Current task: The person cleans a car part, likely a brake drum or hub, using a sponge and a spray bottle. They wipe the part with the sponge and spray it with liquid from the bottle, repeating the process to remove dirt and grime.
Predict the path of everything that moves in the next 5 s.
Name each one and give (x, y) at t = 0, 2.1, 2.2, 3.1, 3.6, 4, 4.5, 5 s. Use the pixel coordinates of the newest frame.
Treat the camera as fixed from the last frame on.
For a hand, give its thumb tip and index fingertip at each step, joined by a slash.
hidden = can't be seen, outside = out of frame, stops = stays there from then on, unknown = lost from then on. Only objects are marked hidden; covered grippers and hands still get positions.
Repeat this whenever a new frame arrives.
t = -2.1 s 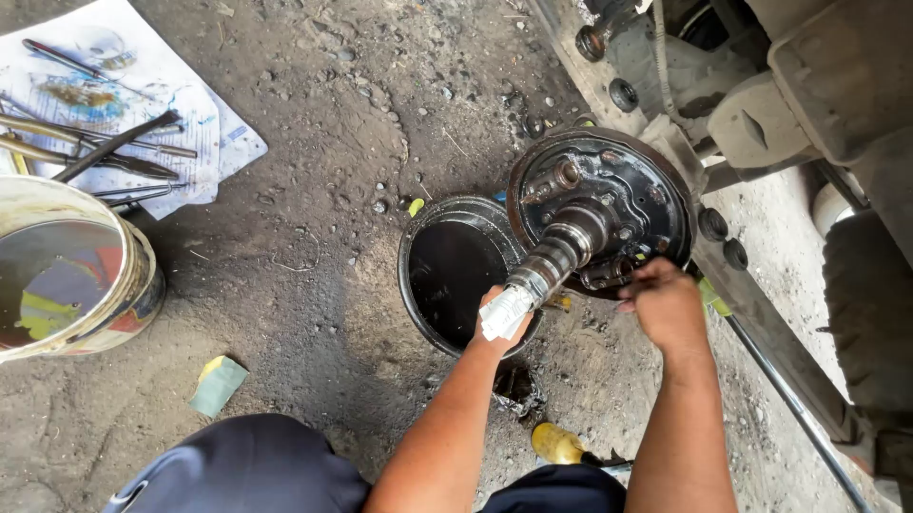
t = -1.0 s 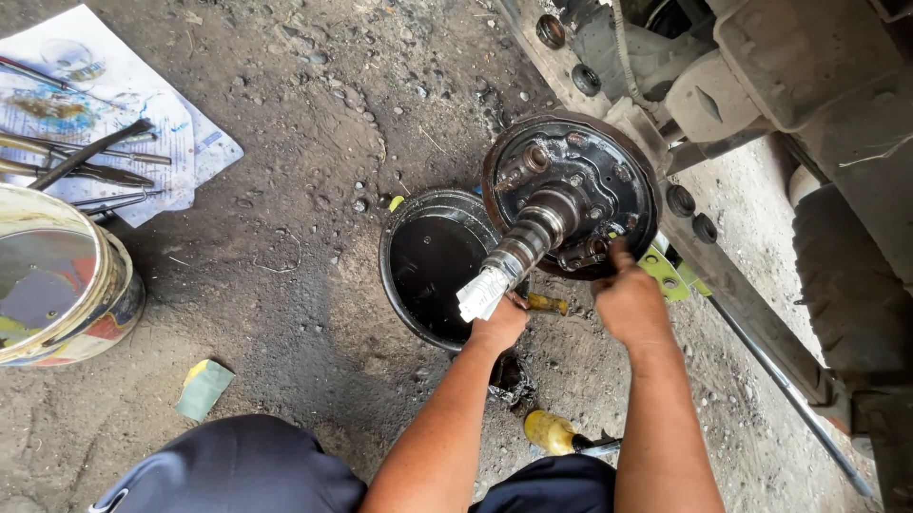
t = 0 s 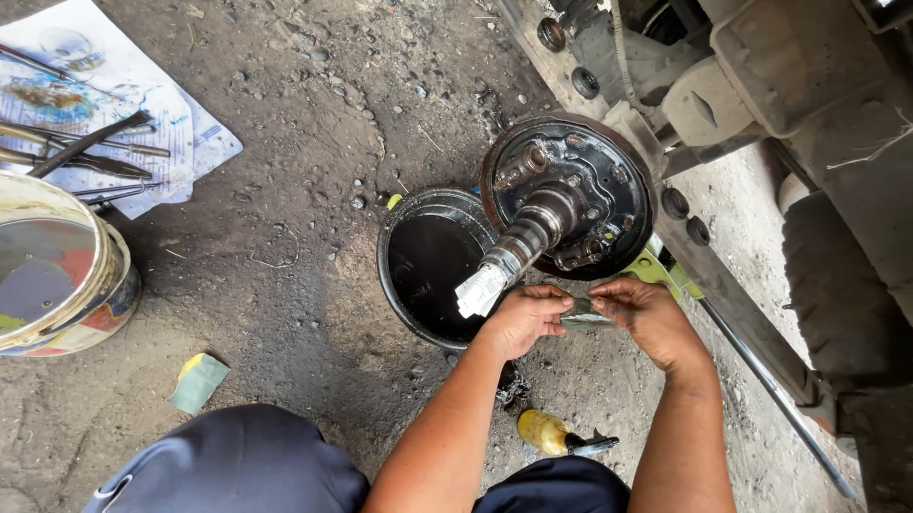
rolled dark green and yellow sandpaper: (581, 306) (612, 261) (602, 267) (474, 356) (494, 364) (587, 329) (626, 349) (640, 348)
green scouring sheet: hidden hidden hidden hidden (54, 272) (373, 121) (506, 190) (582, 229)
left hand: (577, 302)/(571, 302) (634, 287)/(623, 289) (629, 253)/(630, 254) (127, 302)/(116, 265) (99, 239)/(81, 243) (358, 131)/(368, 121) (626, 234)/(631, 235) (607, 245)/(608, 239)
right hand: (591, 305)/(590, 291) (614, 276)/(617, 257) (633, 254)/(643, 232) (489, 383)/(446, 344) (492, 386)/(464, 345) (584, 353)/(557, 301) (619, 364)/(605, 323) (631, 365)/(621, 321)

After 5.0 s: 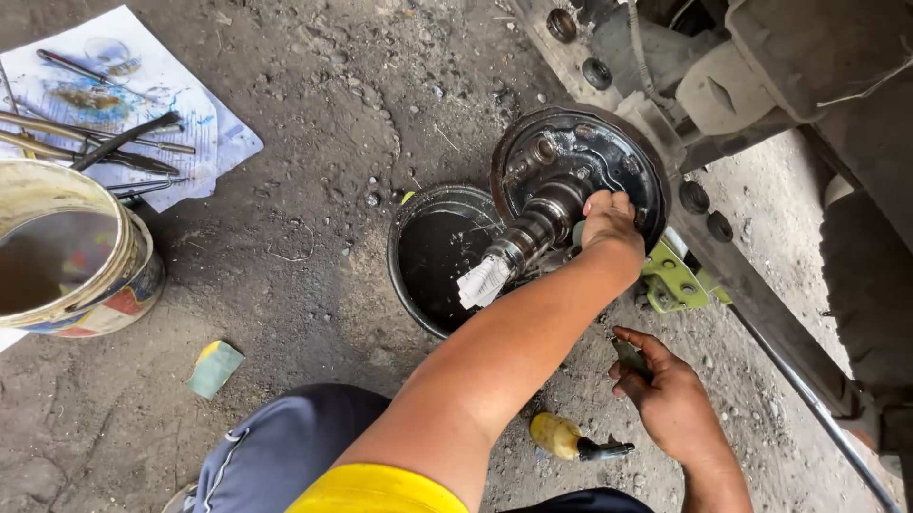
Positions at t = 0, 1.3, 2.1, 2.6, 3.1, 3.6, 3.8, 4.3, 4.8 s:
rolled dark green and yellow sandpaper: (632, 358) (644, 170) (588, 119) (599, 117) (593, 111) (593, 107) (579, 108) (576, 106) (598, 120)
green scouring sheet: (581, 232) (647, 224) (612, 243) (612, 248) (620, 249) (640, 254) (651, 257) (607, 252) (606, 244)
left hand: (605, 249)/(609, 243) (657, 142)/(651, 156) (603, 76)/(584, 67) (610, 72)/(589, 62) (606, 64)/(585, 59) (609, 62)/(591, 89) (589, 57)/(567, 45) (589, 59)/(566, 45) (613, 69)/(588, 58)
right hand: (622, 375)/(614, 329) (646, 239)/(658, 204) (620, 263)/(611, 237) (593, 265)/(591, 253) (608, 270)/(605, 247) (632, 258)/(619, 255) (647, 260)/(638, 236) (603, 268)/(601, 243) (590, 270)/(578, 274)

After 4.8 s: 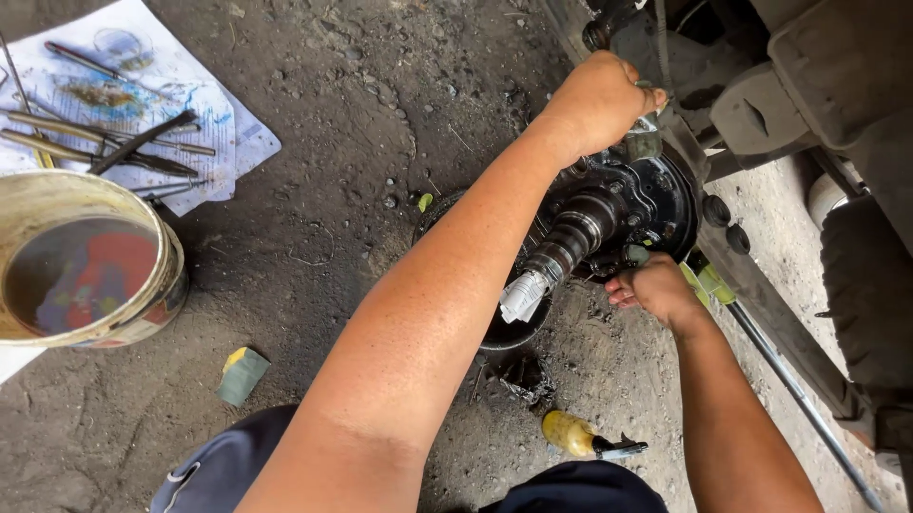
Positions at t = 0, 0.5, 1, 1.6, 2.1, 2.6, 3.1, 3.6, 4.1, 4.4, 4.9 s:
rolled dark green and yellow sandpaper: (643, 138) (637, 130) (581, 96) (566, 86) (565, 73) (571, 79) (605, 109) (642, 183) (690, 186) (678, 215) (686, 210)
green scouring sheet: (636, 255) (620, 318) (583, 274) (588, 257) (593, 272) (591, 277) (644, 263) (729, 263) (703, 127) (621, 108) (456, 71)
left hand: (666, 91)/(634, 75) (659, 82)/(631, 71) (601, 43)/(570, 48) (582, 42)/(560, 32) (576, 24)/(571, 31) (585, 32)/(571, 28) (625, 56)/(584, 56) (676, 152)/(660, 152) (733, 144)/(701, 165) (739, 191)/(708, 203) (449, 66)/(470, 19)
right hand: (619, 280)/(607, 283) (645, 310)/(634, 295) (587, 275)/(597, 263) (585, 263)/(596, 254) (582, 283)/(594, 279) (608, 275)/(603, 269) (647, 289)/(642, 254) (716, 285)/(715, 248) (712, 215)/(743, 204) (675, 217)/(694, 219) (668, 213)/(673, 211)

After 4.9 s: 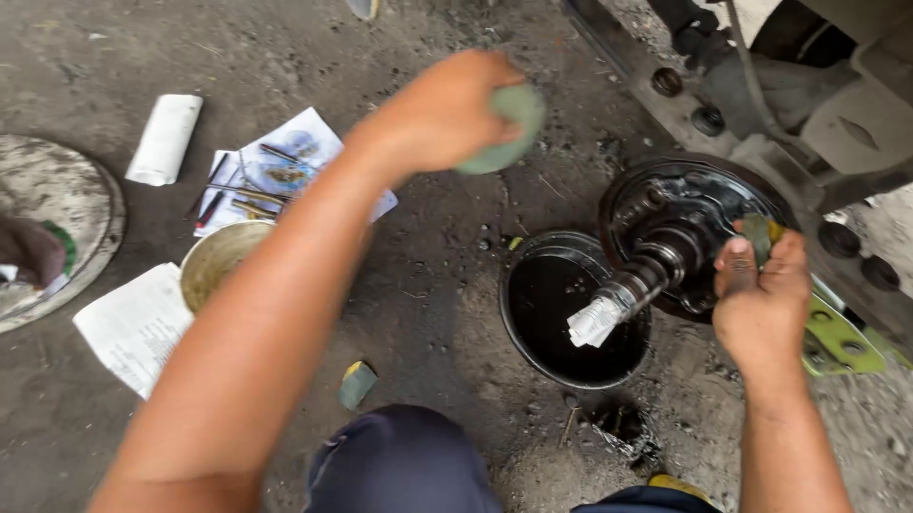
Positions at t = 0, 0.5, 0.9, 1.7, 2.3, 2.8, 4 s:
rolled dark green and yellow sandpaper: (759, 235) (662, 266) (761, 253) (744, 340) (703, 400) (687, 396) (699, 390)
left hand: (498, 126)/(518, 89) (370, 247)/(351, 243) (738, 246)/(732, 254) (722, 351)/(725, 353) (687, 378)/(683, 385) (671, 373)/(669, 381) (681, 371)/(676, 381)
right hand: (738, 239)/(743, 236) (632, 277)/(622, 248) (720, 245)/(721, 252) (740, 356)/(741, 323) (720, 335)/(732, 298) (720, 322)/(717, 306) (708, 328)/(703, 322)

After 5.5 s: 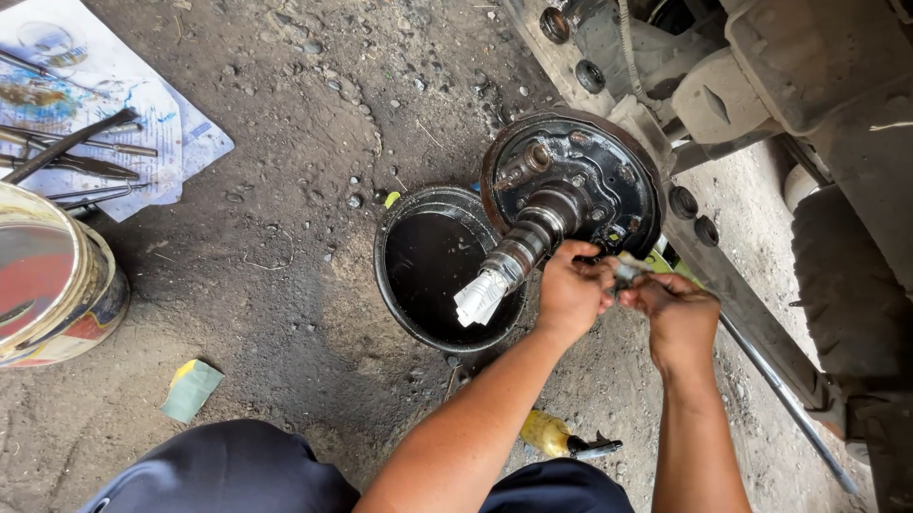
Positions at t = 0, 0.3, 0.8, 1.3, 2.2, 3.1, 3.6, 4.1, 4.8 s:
rolled dark green and yellow sandpaper: (625, 271) (625, 259) (614, 256) (612, 246) hidden hidden hidden hidden hidden
left hand: (610, 276)/(607, 271) (589, 303)/(593, 312) (573, 304)/(576, 311) (578, 303)/(573, 311) (558, 261)/(572, 278) (563, 261)/(561, 287) (566, 272)/(573, 272) (553, 271)/(555, 279) (553, 263)/(555, 271)
right hand: (638, 281)/(638, 278) (617, 266)/(618, 264) (618, 272)/(607, 260) (608, 263)/(600, 243) (618, 241)/(608, 267) (627, 280)/(611, 270) (633, 257)/(623, 259) (603, 272)/(609, 273) (615, 266)/(621, 268)

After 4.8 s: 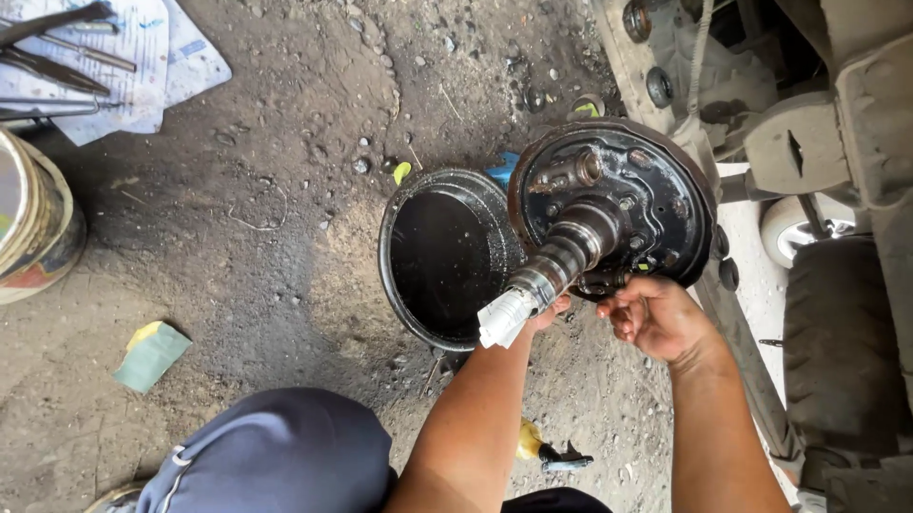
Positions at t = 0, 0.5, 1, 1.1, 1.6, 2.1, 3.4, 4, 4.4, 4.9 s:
right hand: (625, 299)/(631, 303) (632, 301)/(631, 298) (634, 294)/(629, 289) (645, 297)/(629, 286) (648, 305)/(636, 294) (646, 308)/(625, 282) (644, 310)/(627, 294) (622, 323)/(622, 284) (623, 323)/(625, 287) (617, 328)/(623, 280)

